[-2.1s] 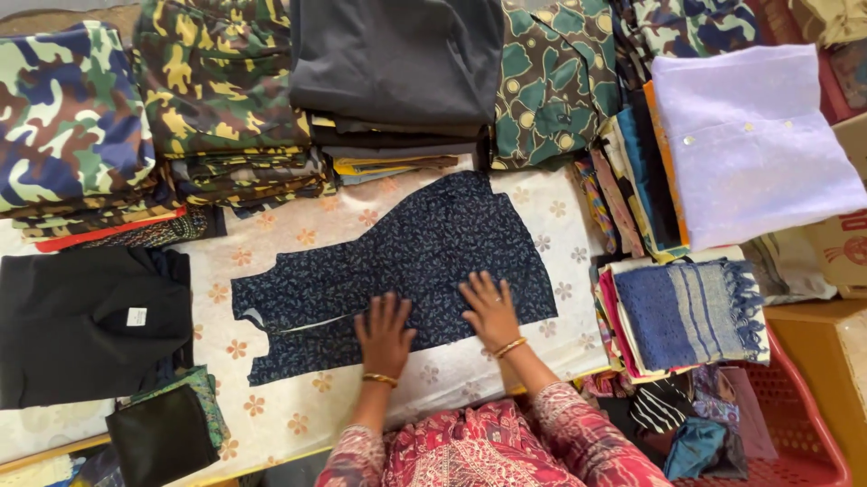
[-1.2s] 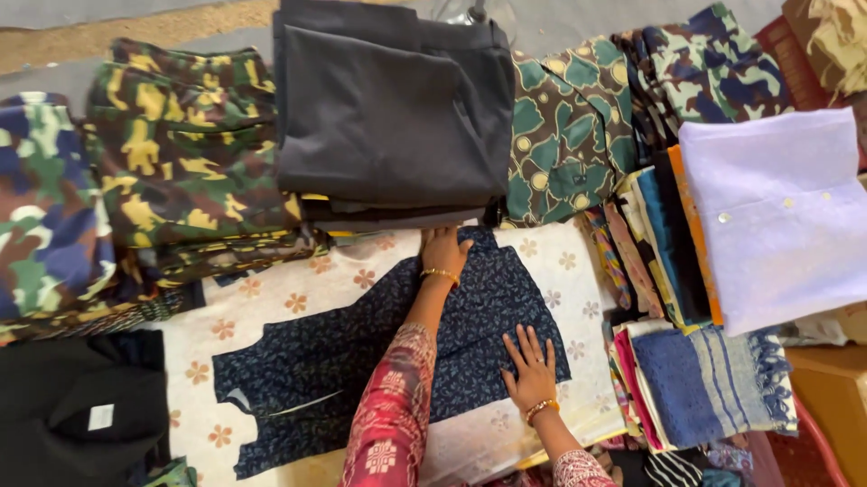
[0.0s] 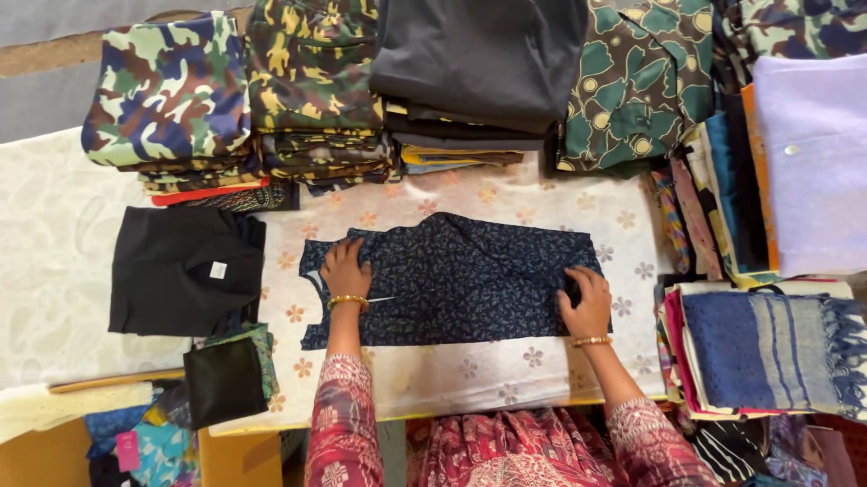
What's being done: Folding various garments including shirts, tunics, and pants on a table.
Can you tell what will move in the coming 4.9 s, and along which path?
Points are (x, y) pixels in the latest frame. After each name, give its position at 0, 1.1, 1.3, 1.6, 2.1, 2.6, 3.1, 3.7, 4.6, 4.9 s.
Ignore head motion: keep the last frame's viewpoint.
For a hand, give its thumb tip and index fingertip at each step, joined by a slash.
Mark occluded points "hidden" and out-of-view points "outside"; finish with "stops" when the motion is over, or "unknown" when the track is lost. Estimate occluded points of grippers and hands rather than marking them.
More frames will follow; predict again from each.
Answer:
navy leaf-print tunic with gold buttons: (454, 284) (445, 285) (457, 282) (448, 293) (447, 292) (442, 295) (443, 297) (438, 295) (405, 299) (406, 301)
left hand: (367, 264)/(360, 238) (526, 342)/(529, 309) (492, 283)/(499, 263) (417, 267)/(419, 243) (339, 291)/(344, 278) (501, 306)/(498, 277) (497, 297)/(493, 292) (519, 316)/(529, 294) (474, 303)/(465, 289) (463, 299)/(450, 284)
right hand: (559, 291)/(568, 268) (525, 269)/(541, 235) (546, 289)/(540, 269) (572, 317)/(556, 287) (575, 330)/(566, 307) (574, 286)/(579, 266) (562, 279)/(567, 262) (559, 280)/(585, 251) (486, 304)/(485, 289) (496, 296)/(516, 270)

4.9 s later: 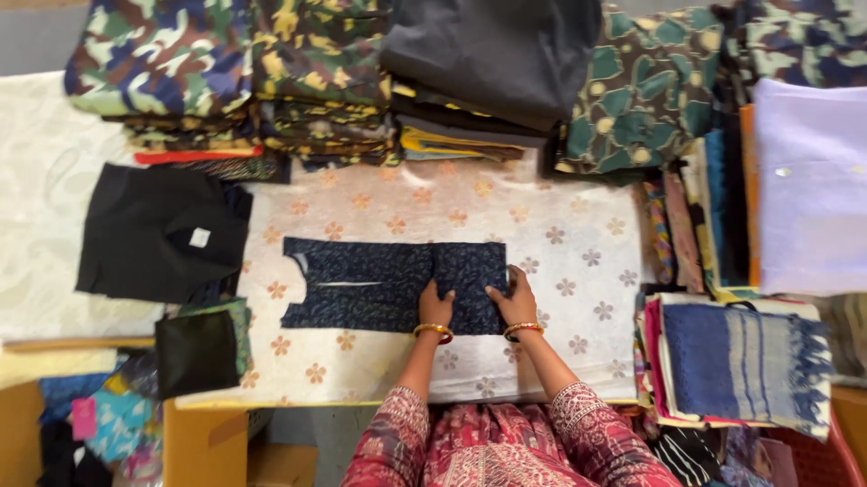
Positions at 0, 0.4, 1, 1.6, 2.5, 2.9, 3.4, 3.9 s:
navy leaf-print tunic with gold buttons: (397, 287) (460, 288) (469, 288) (459, 284) (452, 283) (451, 281) (447, 281) (419, 281)
left hand: (454, 290)/(442, 275) (462, 305)/(454, 283) (494, 317)/(495, 305) (532, 286)/(531, 257) (485, 292)/(490, 257) (524, 291)/(527, 268) (506, 291)/(500, 262) (426, 285)/(446, 268)
right hand: (487, 289)/(510, 265) (546, 286)/(565, 261) (516, 298)/(531, 274) (538, 316)/(537, 282) (485, 318)/(498, 280) (491, 317)/(500, 283) (547, 296)/(577, 276) (447, 309)/(464, 274)

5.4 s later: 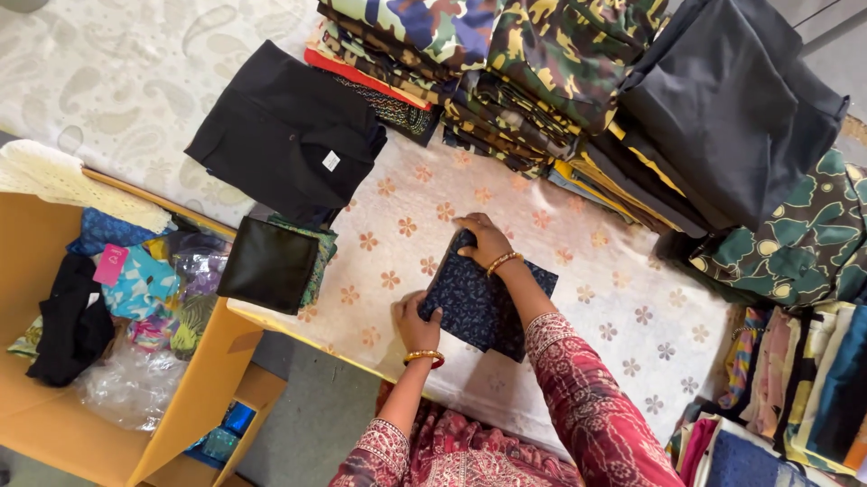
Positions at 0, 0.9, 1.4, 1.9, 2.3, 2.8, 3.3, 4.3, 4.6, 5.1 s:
navy leaf-print tunic with gold buttons: (485, 298) (550, 317) (540, 320) (551, 322) (549, 321) (545, 323) stops
left hand: (438, 311)/(425, 294) (487, 354)/(508, 353) (514, 301)/(510, 290) (521, 266)/(524, 257) (531, 252)/(524, 262) (534, 257)/(520, 249) (528, 256)/(513, 243) (508, 308)/(497, 286) (517, 328)/(510, 294) (495, 308)/(498, 310)
right hand: (460, 251)/(455, 220) (570, 393)/(563, 373) (573, 342)/(585, 329) (612, 325)/(609, 317) (628, 291)/(620, 284) (602, 287)/(610, 280) (608, 287)/(617, 279) (577, 347)/(579, 341) (583, 353)/(589, 344) (571, 366)/(579, 354)

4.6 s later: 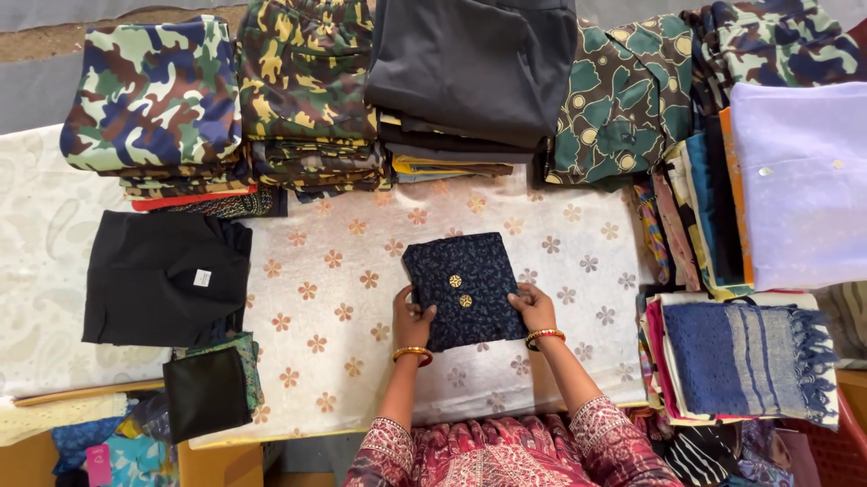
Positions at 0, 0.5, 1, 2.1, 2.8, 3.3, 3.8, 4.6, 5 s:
left hand: (435, 310)/(413, 287) (413, 305)/(422, 304) (446, 306)/(432, 302) (430, 280)/(416, 261) (412, 255)/(413, 236) (407, 254)/(419, 232) (405, 248)/(419, 225) (435, 288)/(421, 287) (436, 300)/(411, 280)
right hand: (507, 297)/(511, 287) (507, 313)/(511, 299) (507, 314)/(512, 298) (499, 295)/(515, 264) (501, 245)/(497, 229) (503, 238)/(493, 225) (504, 227)/(494, 216) (499, 288)/(505, 274) (504, 294)/(508, 288)

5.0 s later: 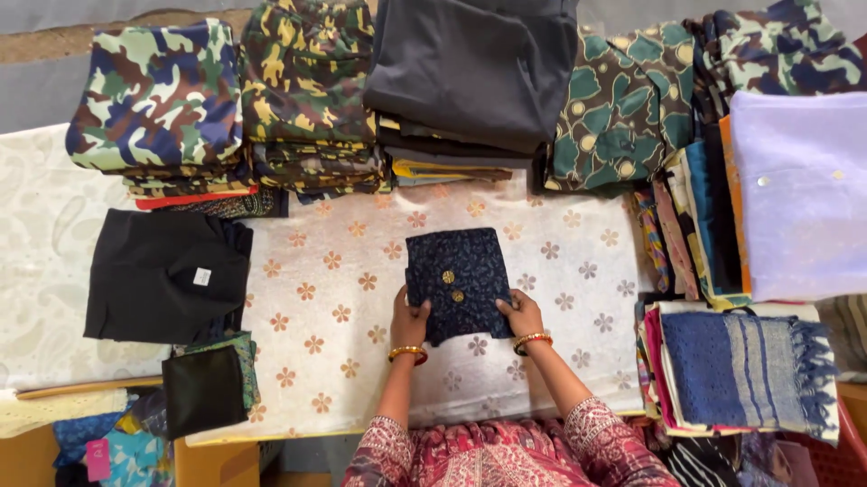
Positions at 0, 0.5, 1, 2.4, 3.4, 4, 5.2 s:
navy leaf-print tunic with gold buttons: (458, 284) (455, 290) (455, 284) (452, 251) (449, 267) (449, 248) (449, 248)
left hand: (428, 306)/(404, 287) (418, 320)/(410, 294) (420, 286)/(409, 267) (422, 264)/(409, 244) (423, 307)/(423, 283) (459, 266)/(456, 241) (447, 287)/(440, 258)
right hand: (496, 302)/(501, 296) (493, 312)/(500, 305) (493, 276)/(504, 262) (499, 268)/(511, 248) (495, 302)/(494, 278) (459, 271)/(462, 241) (470, 280)/(475, 249)

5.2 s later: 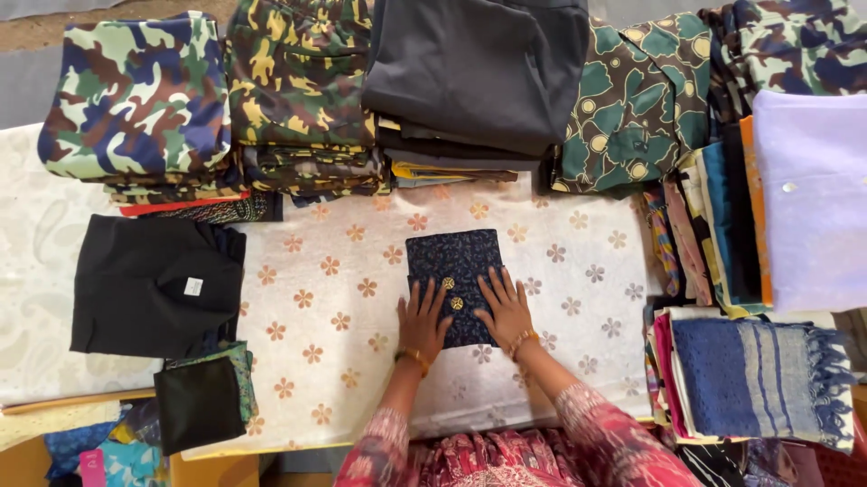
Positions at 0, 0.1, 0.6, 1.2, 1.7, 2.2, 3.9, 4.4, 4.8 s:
navy leaf-print tunic with gold buttons: (458, 287) (458, 287) (468, 335) (498, 389) (627, 404) (863, 469) (765, 431) stops
left hand: (450, 317)/(443, 286) (446, 356)/(437, 325) (426, 347)/(418, 335) (455, 392)/(452, 349) (545, 406)/(540, 342) (758, 402)/(779, 377) (469, 424)/(469, 401) (479, 420)/(479, 397) (484, 422)/(485, 399)
right hand: (474, 310)/(480, 276) (483, 344)/(490, 310) (502, 346)/(518, 319) (533, 389)/(522, 353) (621, 446)/(645, 394) (734, 467)/(763, 481) unknown

